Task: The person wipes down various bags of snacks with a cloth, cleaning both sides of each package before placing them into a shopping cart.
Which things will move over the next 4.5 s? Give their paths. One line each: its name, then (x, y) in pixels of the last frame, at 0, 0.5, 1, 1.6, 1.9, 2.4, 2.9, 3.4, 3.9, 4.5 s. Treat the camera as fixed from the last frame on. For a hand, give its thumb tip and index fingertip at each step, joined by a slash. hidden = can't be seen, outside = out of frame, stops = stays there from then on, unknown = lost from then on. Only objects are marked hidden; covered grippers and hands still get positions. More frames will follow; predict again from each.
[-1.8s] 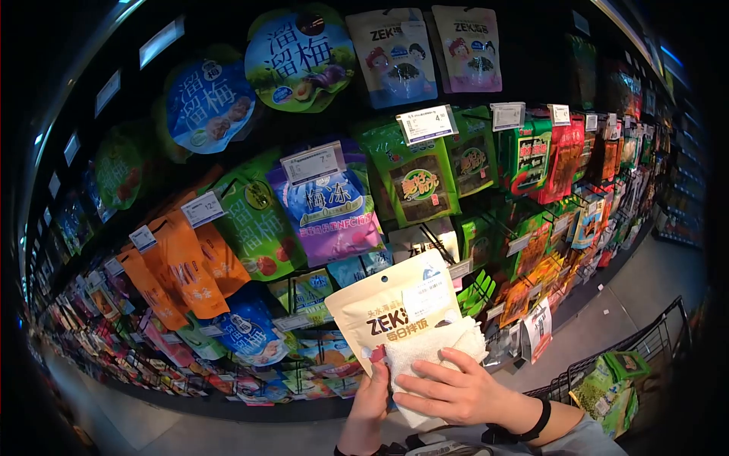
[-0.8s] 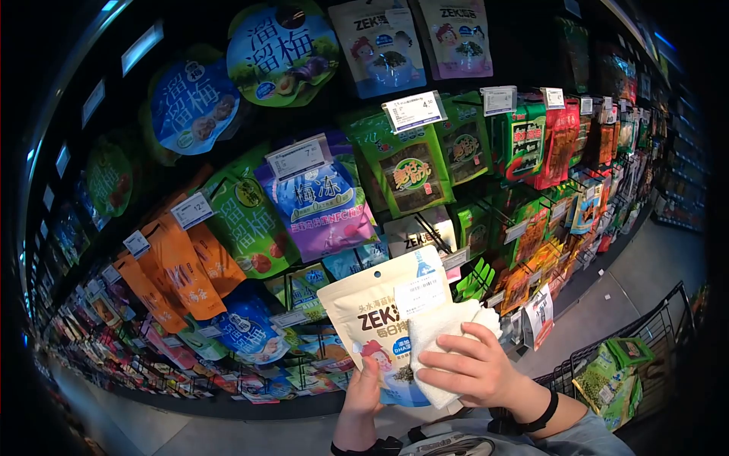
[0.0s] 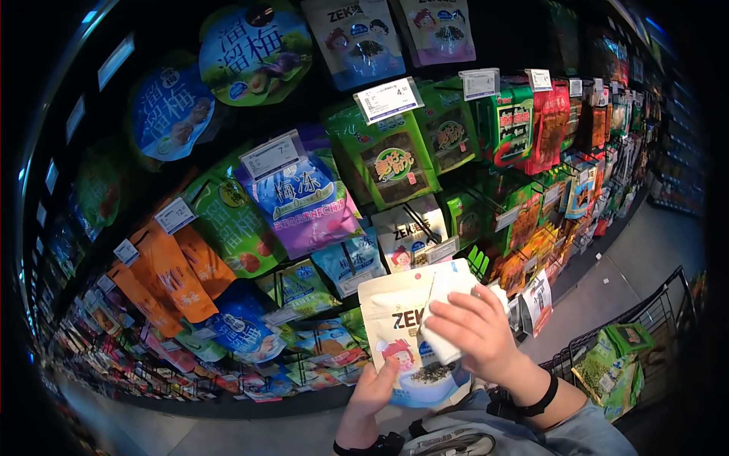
white cleaning cloth: (458, 313) (508, 294) (555, 351) (635, 370) (642, 389) (661, 394) (641, 409) (658, 347) (573, 257) (489, 46)
cream and blue ZEK seaweed pouch: (417, 334) (426, 331) (497, 308) (646, 319) (661, 372) (683, 366) (667, 392) hidden hidden hidden
left hand: (391, 357)/(402, 339) (395, 347)/(405, 331) (461, 316)/(476, 310) (619, 322)/(617, 318) (638, 339)/(636, 340) (635, 332)/(633, 332) (630, 325)/(627, 324) (603, 299)/(603, 292) (504, 260)/(504, 238) (361, 50)/(357, 51)
right hand: (458, 338)/(436, 321) (520, 308)/(510, 285) (535, 345)/(529, 338) (648, 340)/(642, 339) (659, 380)/(654, 379) (676, 378)/(675, 379) (656, 394)/(653, 402) (663, 321)/(662, 319) (566, 253)/(554, 239) (464, 7)/(442, 4)

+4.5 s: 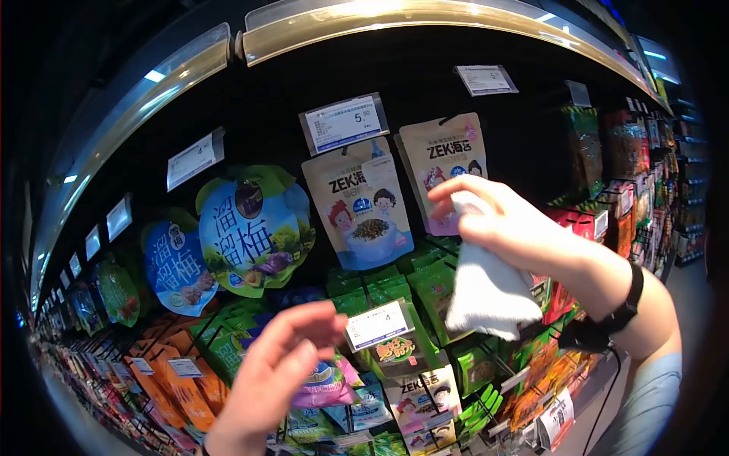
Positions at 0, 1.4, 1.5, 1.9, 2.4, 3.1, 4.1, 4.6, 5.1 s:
white cleaning cloth: (487, 279) (415, 219) (420, 220) (449, 231) (478, 253) (502, 254) (504, 242) (506, 238) (532, 239)
cream and blue ZEK seaweed pouch: (359, 205) (352, 204) (351, 205) (362, 215) (352, 215) (325, 225) (361, 218) (363, 222) (352, 331)
left hand: (316, 345)/(328, 309) (359, 218)/(348, 211) (358, 220)/(347, 211) (356, 232)/(345, 221) (329, 238)/(328, 238) (302, 233)/(309, 225) (336, 233)/(346, 226) (317, 238)/(336, 218) (335, 370)/(331, 336)
right hand: (461, 228)/(441, 206) (386, 198)/(372, 195) (387, 196)/(374, 198) (411, 197)/(401, 195) (444, 223)/(433, 204) (485, 213)/(481, 209) (487, 202)/(482, 210) (501, 186)/(495, 198) (566, 232)/(541, 197)

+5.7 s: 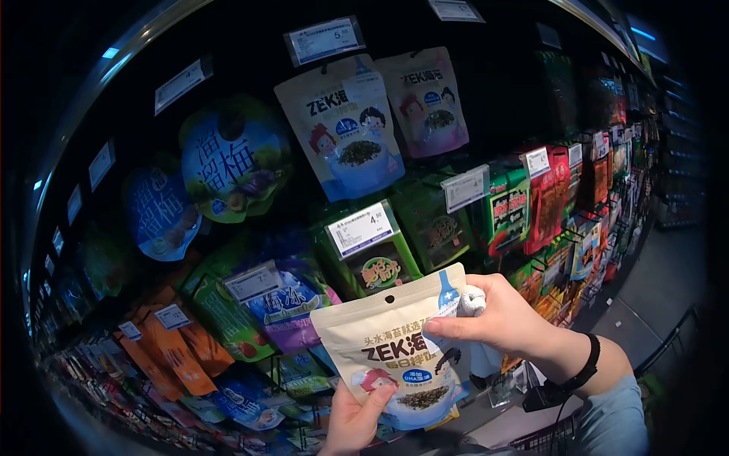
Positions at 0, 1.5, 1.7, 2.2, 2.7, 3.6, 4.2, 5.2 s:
white cleaning cloth: (478, 331) (402, 376) (385, 402) (416, 432) (453, 408) (453, 402) (344, 431) (351, 416)
cream and blue ZEK seaweed pouch: (399, 350) (378, 391) (377, 384) (347, 387) (370, 394) (381, 375) (336, 382) (345, 392)
left hand: (385, 387)/(372, 355) (360, 409)/(371, 386) (346, 409)/(361, 388) (306, 410)/(335, 386) (325, 409)/(346, 387) (364, 442)/(337, 412) (328, 448)/(344, 398) (312, 442)/(338, 398)
right hand: (432, 326)/(424, 306) (419, 413)/(399, 387) (409, 447)/(369, 428) (438, 454)/outside (449, 396)/(429, 386) (425, 406)/(414, 382) outside/(332, 444) (377, 451)/(337, 430)

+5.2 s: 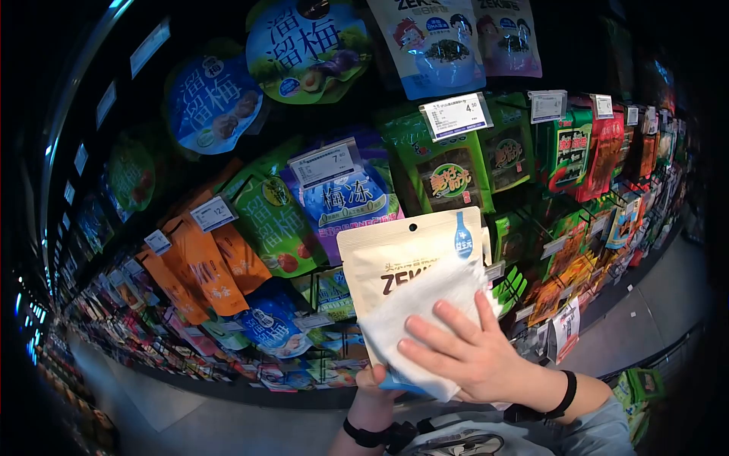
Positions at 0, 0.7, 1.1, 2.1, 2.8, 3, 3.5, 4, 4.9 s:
white cleaning cloth: (424, 331) (466, 361) (537, 299) (538, 303) (522, 328) (515, 352) (483, 369) (496, 372) (531, 372)
cream and blue ZEK seaweed pouch: (415, 302) (420, 297) (417, 284) (418, 287) (411, 287) (410, 286) (415, 284) (467, 269) (490, 274)
left hand: (373, 364)/(401, 312) (355, 341)/(400, 303) (357, 327)/(399, 294) (360, 330)/(400, 295) (353, 333)/(398, 300) (352, 334)/(395, 301) (363, 332)/(404, 299) (462, 349)/(431, 290) (474, 335)/(441, 289)
right hand: (444, 377)/(409, 346) (488, 405)/(465, 390) (567, 300)/(546, 289) (554, 312)/(546, 293) (536, 331)/(535, 307) (516, 358)/(508, 338) (460, 376)/(468, 333) (489, 340)/(487, 311) (526, 326)/(507, 316)

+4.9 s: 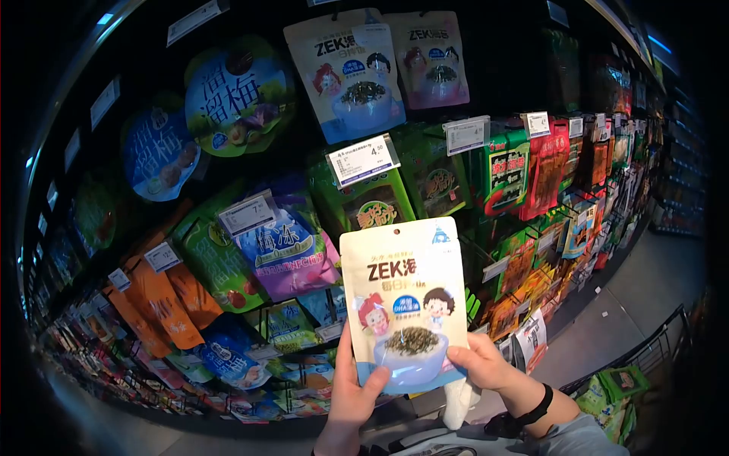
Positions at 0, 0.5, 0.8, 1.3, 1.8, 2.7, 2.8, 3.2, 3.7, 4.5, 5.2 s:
white cleaning cloth: (460, 397) (436, 384) (431, 408) (425, 405) (426, 396) (468, 344) (477, 315) (456, 189) (453, 157) (468, 162) (458, 130)
cream and blue ZEK seaweed pouch: (406, 307) (392, 299) (330, 300) (320, 302) (318, 300) (394, 209) (387, 172) (358, 61) (365, 47) (372, 52) (358, 47)
left hand: (389, 364)/(359, 323) (423, 399)/(386, 339) (338, 379)/(347, 335) (316, 378)/(336, 329) (344, 383)/(343, 338) (386, 331)/(343, 280) (385, 301)/(341, 244) (357, 162)/(316, 111) (365, 132)/(328, 87) (373, 137)/(333, 96) (365, 114)/(305, 79)
right hand: (448, 353)/(431, 344) (417, 388)/(421, 349) (412, 412)/(403, 382) (410, 404)/(401, 377) (403, 404)/(400, 364) (456, 284)/(434, 270) (456, 235)/(427, 227) (425, 99)/(389, 105) (425, 78)/(394, 82) (431, 80)/(400, 89) (409, 63)/(411, 67)

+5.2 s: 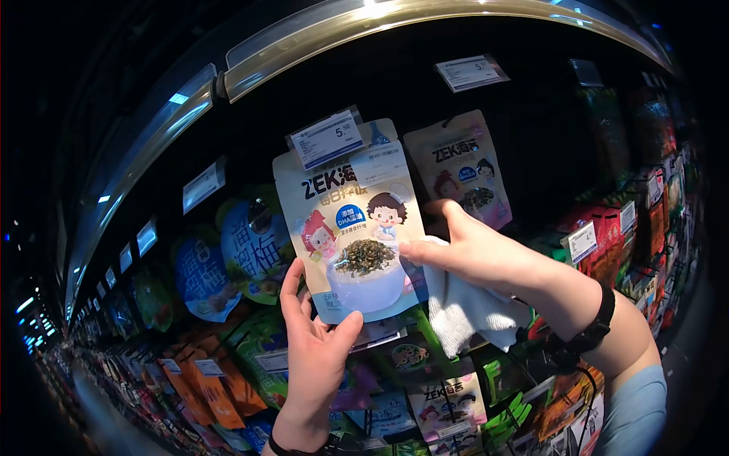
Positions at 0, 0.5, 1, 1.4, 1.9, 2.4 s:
white cleaning cloth: (469, 306) (438, 261) (419, 260) (429, 295) (575, 435) outside
cream and blue ZEK seaweed pouch: (353, 225) (339, 227) (340, 224) (317, 276) (541, 387) (573, 455)
cream and blue ZEK seaweed pouch: hidden (389, 178) (348, 161) (321, 205) (511, 347) hidden
left hand: (358, 314)/(306, 264) (347, 276)/(332, 259) (332, 264)/(335, 245) (330, 321)/(317, 293) outside/(463, 410) outside
right hand: (405, 246)/(426, 219) (377, 222)/(391, 218) (381, 208)/(384, 207) (406, 252)/(388, 226) (587, 377)/(571, 347) outside/(610, 444)

